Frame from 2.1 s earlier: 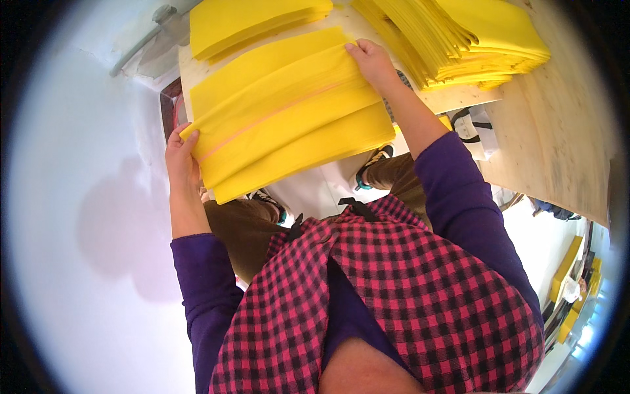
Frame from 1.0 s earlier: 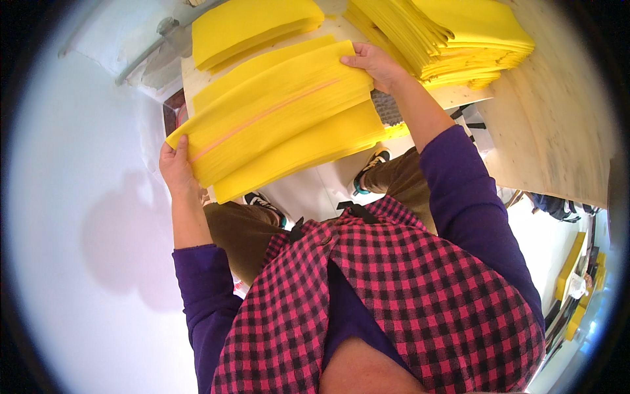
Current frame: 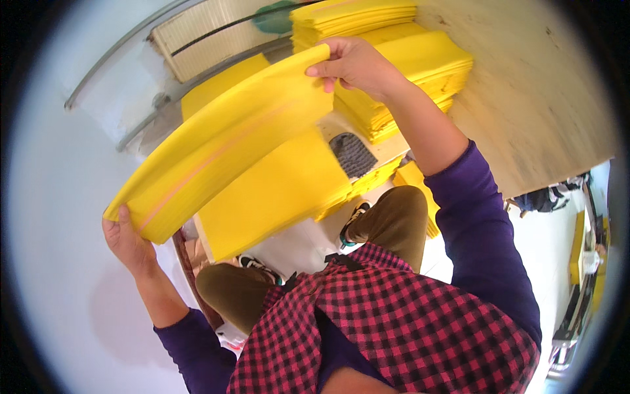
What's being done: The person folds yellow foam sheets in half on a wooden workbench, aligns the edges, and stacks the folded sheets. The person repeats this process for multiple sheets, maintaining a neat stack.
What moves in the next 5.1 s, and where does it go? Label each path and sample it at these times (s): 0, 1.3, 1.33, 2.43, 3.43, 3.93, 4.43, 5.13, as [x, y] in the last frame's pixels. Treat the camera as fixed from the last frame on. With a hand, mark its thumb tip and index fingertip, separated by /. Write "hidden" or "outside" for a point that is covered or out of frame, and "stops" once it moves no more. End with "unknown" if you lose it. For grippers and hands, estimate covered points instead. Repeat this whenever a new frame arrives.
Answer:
folded yellow sheets with an orange stripe: [219, 135] [363, 12] [366, 12] [395, 47] [400, 52] [400, 51] [402, 55] [403, 58]
left hand: [122, 206]/[121, 199] [285, 17]/[284, 14] [288, 17]/[288, 14] [333, 81]/[340, 68] [340, 83]/[353, 68] [349, 80]/[362, 67] [353, 82]/[373, 72] [352, 86]/[373, 73]
right hand: [309, 72]/[309, 69] [449, 22]/[451, 20] [450, 22]/[451, 19] [461, 49]/[451, 42] [461, 61]/[453, 50] [459, 56]/[455, 50] [460, 62]/[453, 54] [463, 63]/[455, 58]

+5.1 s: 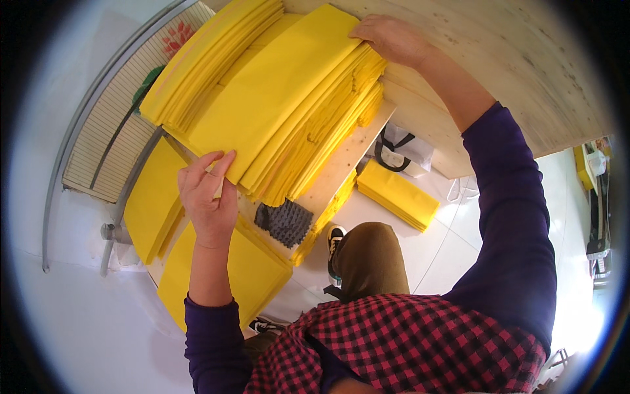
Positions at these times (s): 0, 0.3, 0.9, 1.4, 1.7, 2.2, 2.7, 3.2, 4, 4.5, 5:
left hand: [222, 180]/[232, 153] [223, 181]/[232, 155] [239, 172]/[227, 135] [255, 168]/[238, 130] [230, 199]/[209, 154] [169, 383]/[67, 313] unknown
right hand: [369, 35]/[355, 33] [368, 35]/[353, 31] [365, 35]/[341, 21] [329, 81]/[318, 47] [363, 157]/[356, 116] [345, 254]/[343, 235] [345, 250]/[344, 234] [346, 247]/[344, 236] [353, 201]/[348, 186] [301, 168]/[291, 144] [291, 174]/[276, 148]

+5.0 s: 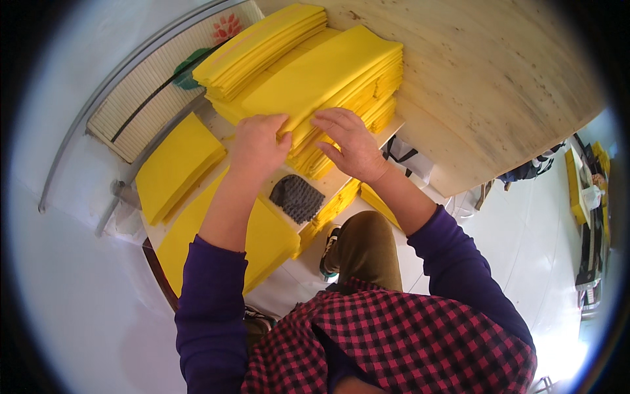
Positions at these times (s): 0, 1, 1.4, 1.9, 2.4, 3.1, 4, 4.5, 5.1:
left hand: [287, 133]/[284, 117] [291, 124]/[288, 122] [294, 131]/[291, 113] [256, 178]/[242, 151] [191, 293]/[179, 283] [183, 330]/[175, 325] [178, 305]/[177, 293] [182, 293]/[179, 284] [180, 323]/[175, 314]
right hand: [321, 145]/[315, 120] [318, 127]/[313, 120] [323, 130]/[319, 119] [343, 177]/[340, 165] [323, 216]/[323, 213] [302, 190]/[302, 189] [261, 194]/[267, 176] [260, 205]/[269, 184] [305, 196]/[310, 192]

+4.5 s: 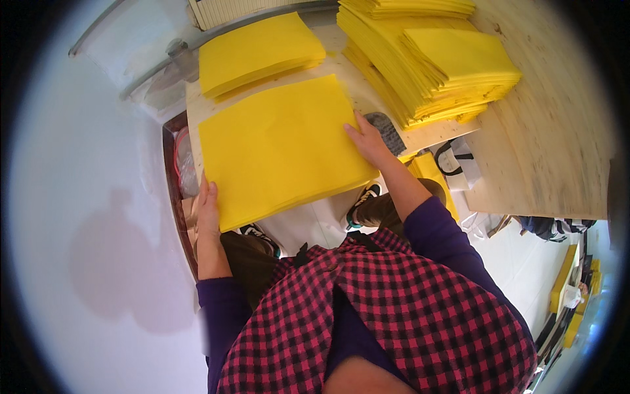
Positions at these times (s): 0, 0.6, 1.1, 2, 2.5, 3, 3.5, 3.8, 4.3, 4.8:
left hand: [208, 182]/[205, 171] [191, 216]/[187, 204] [187, 221]/[186, 209] [198, 222]/[194, 211] [201, 221]/[196, 211] [198, 222]/[193, 212] [212, 194]/[208, 184] [242, 157]/[241, 150] [230, 161]/[228, 155] [219, 137]/[222, 133]
right hand: [346, 124]/[357, 111] [377, 139]/[383, 138] [392, 135]/[390, 132] [417, 168]/[420, 161] [376, 141]/[383, 139] [386, 143]/[386, 138] [367, 139]/[365, 138] [319, 136]/[319, 131] [332, 123]/[330, 117] [328, 111]/[328, 107]

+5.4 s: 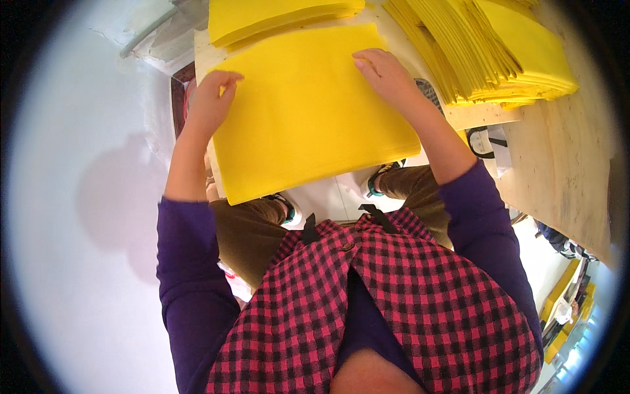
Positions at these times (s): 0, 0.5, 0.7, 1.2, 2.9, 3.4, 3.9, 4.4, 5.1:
left hand: [232, 87]/[238, 81] [226, 95]/[233, 82] [234, 123]/[239, 115] [234, 129]/[240, 121] [262, 173]/[250, 146] [246, 169]/[230, 141] [217, 155]/[213, 138] [217, 157]/[213, 138] [211, 171]/[206, 151]
right hand: [357, 63]/[357, 58] [365, 61]/[367, 58] [369, 92]/[369, 86] [376, 100]/[375, 90] unknown

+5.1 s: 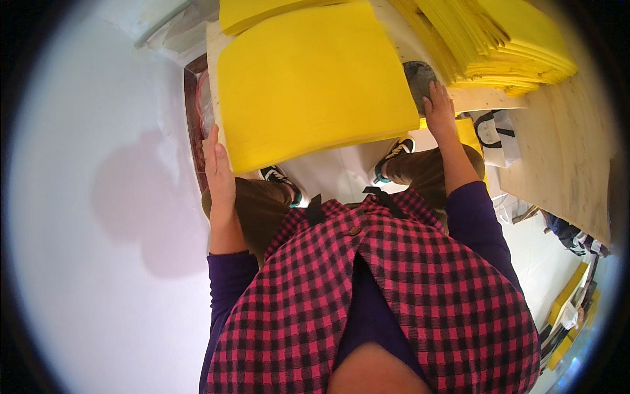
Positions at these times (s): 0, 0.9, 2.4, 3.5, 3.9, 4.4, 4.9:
flat yellow sheets: [315, 83] [315, 83] [315, 83] [315, 72] stops
left hand: [217, 143]/[215, 127] [305, 107]/[307, 81] unknown
right hand: [421, 98]/[432, 81] [422, 121]/[418, 112] [406, 112]/[407, 102] [405, 102]/[413, 82] [393, 76]/[392, 69] [386, 66]/[387, 58] [415, 107]/[417, 94]

